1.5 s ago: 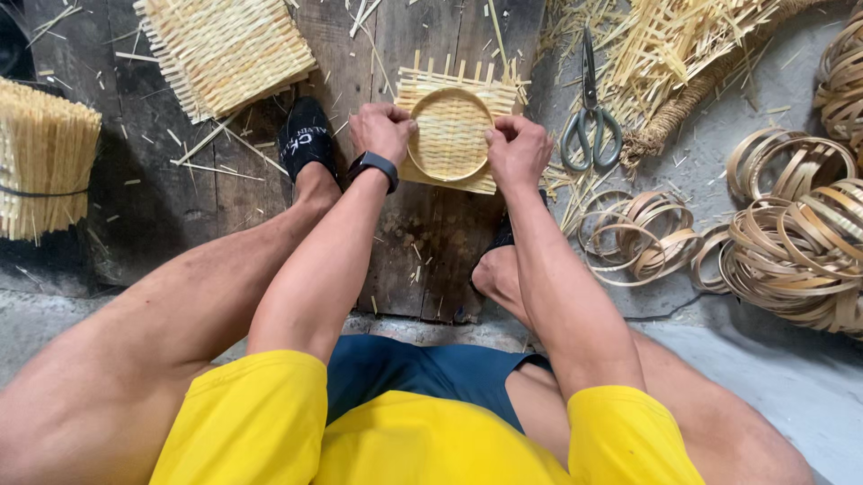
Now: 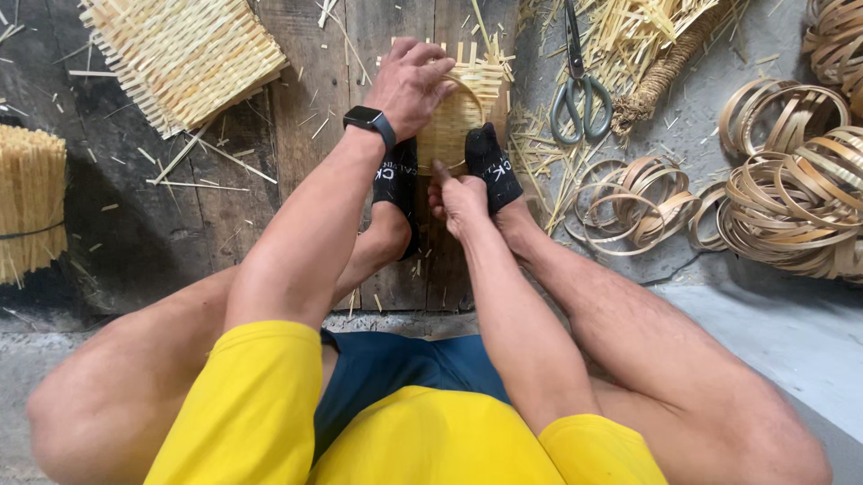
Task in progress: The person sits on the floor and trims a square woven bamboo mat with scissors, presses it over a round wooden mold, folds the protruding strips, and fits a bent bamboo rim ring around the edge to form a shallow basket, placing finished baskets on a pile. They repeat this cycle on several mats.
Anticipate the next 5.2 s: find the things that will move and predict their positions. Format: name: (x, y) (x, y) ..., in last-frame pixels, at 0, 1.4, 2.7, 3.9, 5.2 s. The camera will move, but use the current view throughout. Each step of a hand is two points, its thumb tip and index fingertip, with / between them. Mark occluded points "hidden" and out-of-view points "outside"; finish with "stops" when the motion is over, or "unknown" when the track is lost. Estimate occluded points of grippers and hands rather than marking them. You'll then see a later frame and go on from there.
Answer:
large metal scissors: (577, 84) (577, 84) (586, 85) (545, 105) (543, 109)
round wooden mold with handle: hidden outside (463, 94) (466, 114) (466, 109)
woven bamboo mat: (456, 110) (448, 119) (476, 86) (477, 111) (467, 109)
bamboo rim ring: (449, 119) (445, 124) (467, 92) (474, 109) (470, 109)
left hand: (453, 77)/(454, 63) (464, 62)/(449, 71) (468, 125)/(483, 71) (491, 139)/(490, 86) (475, 127)/(461, 68)
right hand: (433, 150)/(434, 174) (471, 84)/(480, 108) (563, 134)/(574, 118) (559, 113)/(570, 107) (557, 122)/(570, 114)

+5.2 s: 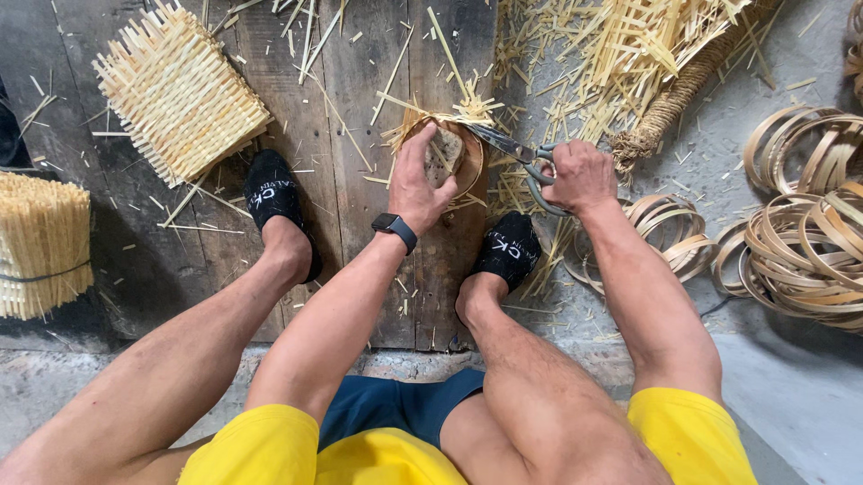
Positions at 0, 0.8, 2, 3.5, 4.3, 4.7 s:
large metal scissors: (523, 155) (513, 162) (516, 160) (571, 133) (561, 129) (561, 129)
round wooden mold with handle: (444, 156) (443, 170) (448, 168) (445, 176) (445, 187) (447, 178)
woven bamboo mat: (440, 159) (439, 167) (447, 163) (444, 176) (446, 190) (446, 179)
bamboo rim ring: (442, 159) (439, 169) (445, 165) (444, 173) (446, 188) (446, 178)
left hand: (450, 175)/(430, 120) (437, 194)/(457, 147) (460, 198)/(456, 138) (441, 154)/(425, 124) (425, 150)/(430, 151) (424, 189)/(433, 190)
right hand: (545, 164)/(560, 156) (545, 166)/(550, 160) (544, 166)/(555, 163) (557, 162)/(592, 153) (478, 183)/(475, 185) (470, 191)/(470, 197)

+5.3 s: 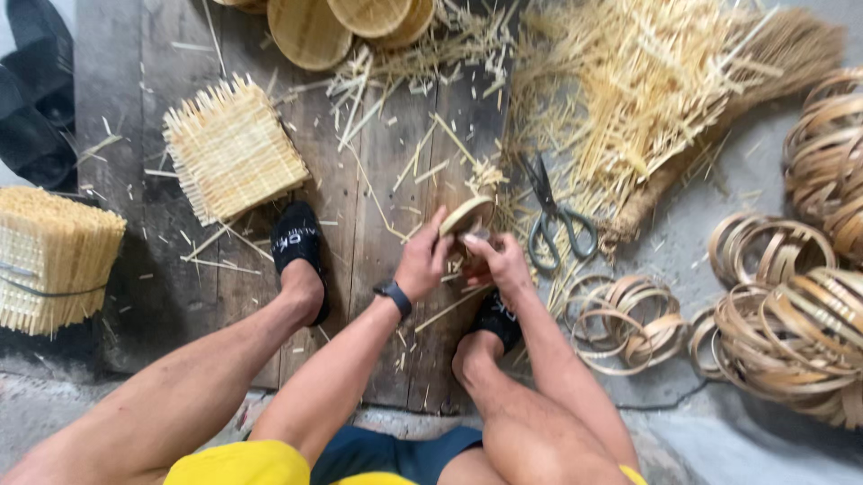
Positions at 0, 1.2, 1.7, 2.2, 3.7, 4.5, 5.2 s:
round wooden mold with handle: (469, 229) (467, 234) (509, 244) (475, 244) hidden hidden hidden
woven bamboo mat: (465, 216) (471, 210) (425, 122) outside stops
bamboo rim ring: (465, 216) (471, 210) (425, 122) outside stops
woven bamboo mat: (235, 151) (235, 151) (235, 151) (235, 151) (434, 225) (438, 239) (440, 241)
left hand: (448, 239)/(445, 209) (462, 198)/(465, 197) (394, 64)/(408, 87) (455, 203)/(457, 229) (436, 276)/(447, 263) (397, 237)/(388, 226) (462, 261)/(462, 243)
right hand: (472, 241)/(480, 241) (466, 228)/(465, 234) (537, 239)/(503, 239) (505, 242)/(479, 240) (479, 233)/(480, 230) (490, 254)/(499, 247) (686, 336)/(690, 341)

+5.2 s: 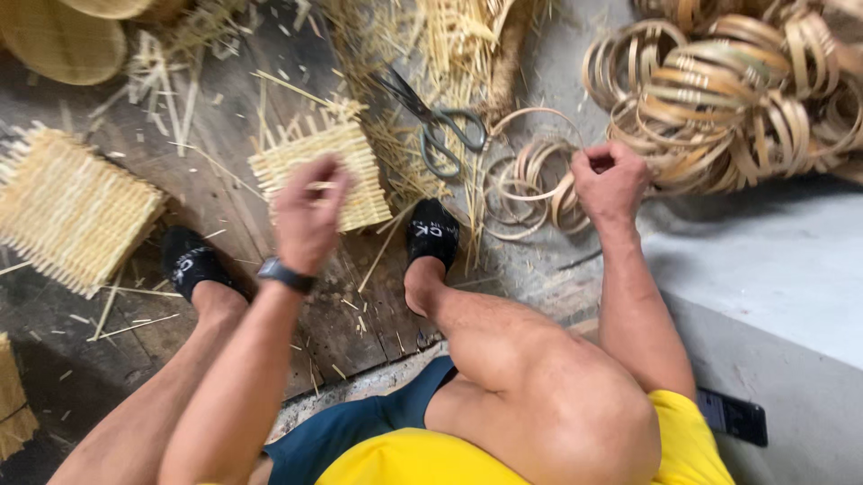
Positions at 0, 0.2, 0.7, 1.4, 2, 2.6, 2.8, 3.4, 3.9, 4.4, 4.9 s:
bamboo rim ring: (535, 152) (467, 144) (361, 236) (210, 94) (290, 175) (308, 177) (321, 168) stops
left hand: (342, 180)/(335, 164) (390, 147)/(398, 128) (257, 96)/(308, 173) (115, 92)/(165, 109) (213, 115)/(228, 154) (229, 135)/(245, 158) (266, 161)/(265, 158) (279, 175)/(274, 170) (280, 171)/(279, 182) (279, 175)/(269, 172) (283, 176)/(273, 171)
right hand: (580, 154)/(585, 157) (526, 123)/(535, 125) (311, 185)/(307, 167) (282, 44)/(262, 69) (306, 86)/(346, 131) (335, 132)/(335, 143) (357, 145)/(361, 139) (355, 151)/(358, 143) (343, 150)/(358, 159) (351, 154)/(353, 148) (348, 151)/(351, 145)

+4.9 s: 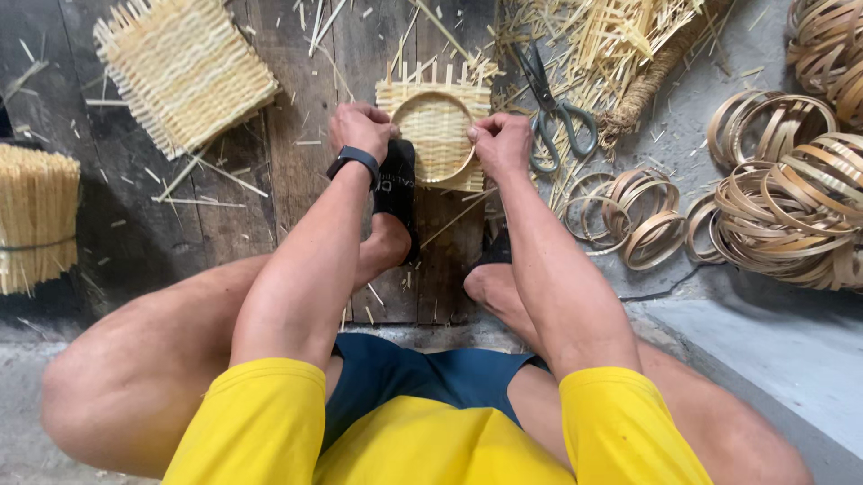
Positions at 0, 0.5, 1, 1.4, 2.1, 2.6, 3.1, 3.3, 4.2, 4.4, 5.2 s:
large metal scissors: (549, 108) (549, 108) (549, 108) (549, 108) (549, 108) (549, 108) (552, 107) (549, 108) (533, 153) (532, 159) (530, 137)
round wooden mold with handle: hidden hidden hidden hidden hidden hidden (435, 135) (441, 131) (455, 124) stops
woven bamboo mat: (433, 132) (433, 125) (442, 121) (440, 120) (431, 118) (436, 140) (447, 140) (451, 125) (462, 113) (465, 112) (470, 111)
bamboo rim ring: (431, 136) (433, 136) (439, 137) (440, 136) (432, 133) (435, 139) (435, 140) (437, 134) (452, 124) stops
left hand: (395, 125)/(388, 117) (395, 123)/(390, 118) (451, 85)/(448, 84) (448, 81)/(440, 85) (401, 77)/(395, 81) (437, 112)/(425, 78) (429, 174)/(435, 160) (457, 149)/(430, 100) (469, 153)/(450, 96) (471, 156)/(456, 102) (469, 162)/(464, 110)
right hand: (468, 125)/(473, 120) (466, 122)/(475, 118) (424, 164)/(421, 190) (467, 107)/(470, 120) (404, 67)/(424, 84) (564, 52)/(568, 59) (553, 150)/(575, 130) (549, 154)/(571, 122) (511, 178)/(519, 195) (522, 181)/(549, 174) (552, 144)/(562, 143)

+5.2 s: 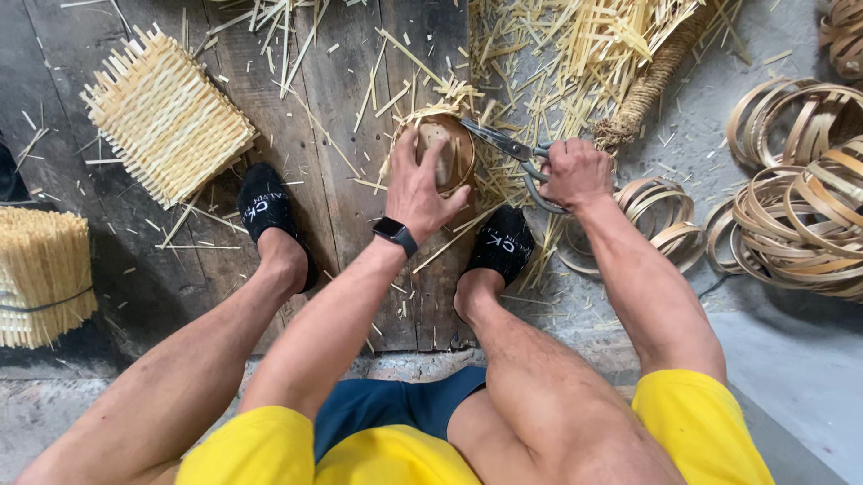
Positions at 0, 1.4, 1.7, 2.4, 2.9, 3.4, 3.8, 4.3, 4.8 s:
large metal scissors: (520, 152) (504, 149) (506, 151) (496, 147) (500, 153) (499, 150) (539, 124) (546, 128) (546, 128)
round wooden mold with handle: (440, 154) (429, 163) (434, 163) (436, 163) (433, 168) (434, 172) (428, 176) (436, 203) (426, 198)
woven bamboo mat: (434, 148) (425, 163) (430, 159) (436, 163) (430, 169) (431, 172) (427, 173) (435, 203) (426, 202)
bamboo rim ring: (434, 154) (428, 164) (432, 163) (435, 163) (430, 169) (431, 171) (427, 172) (435, 201) (426, 200)
left hand: (452, 188)/(440, 137) (448, 190)/(444, 155) (433, 198)/(444, 174) (437, 190)/(425, 132) (419, 194)/(446, 147) (441, 203)/(452, 160) (413, 135)/(411, 125) (423, 162)/(422, 152) (405, 209)/(413, 206)
right hand: (546, 157)/(557, 155) (526, 161)/(545, 149) (538, 154)/(548, 156) (525, 162)/(540, 152) (532, 159)/(543, 158) (526, 156)/(538, 155) (522, 167)/(554, 134) (464, 182)/(464, 179) (457, 197)/(458, 199)

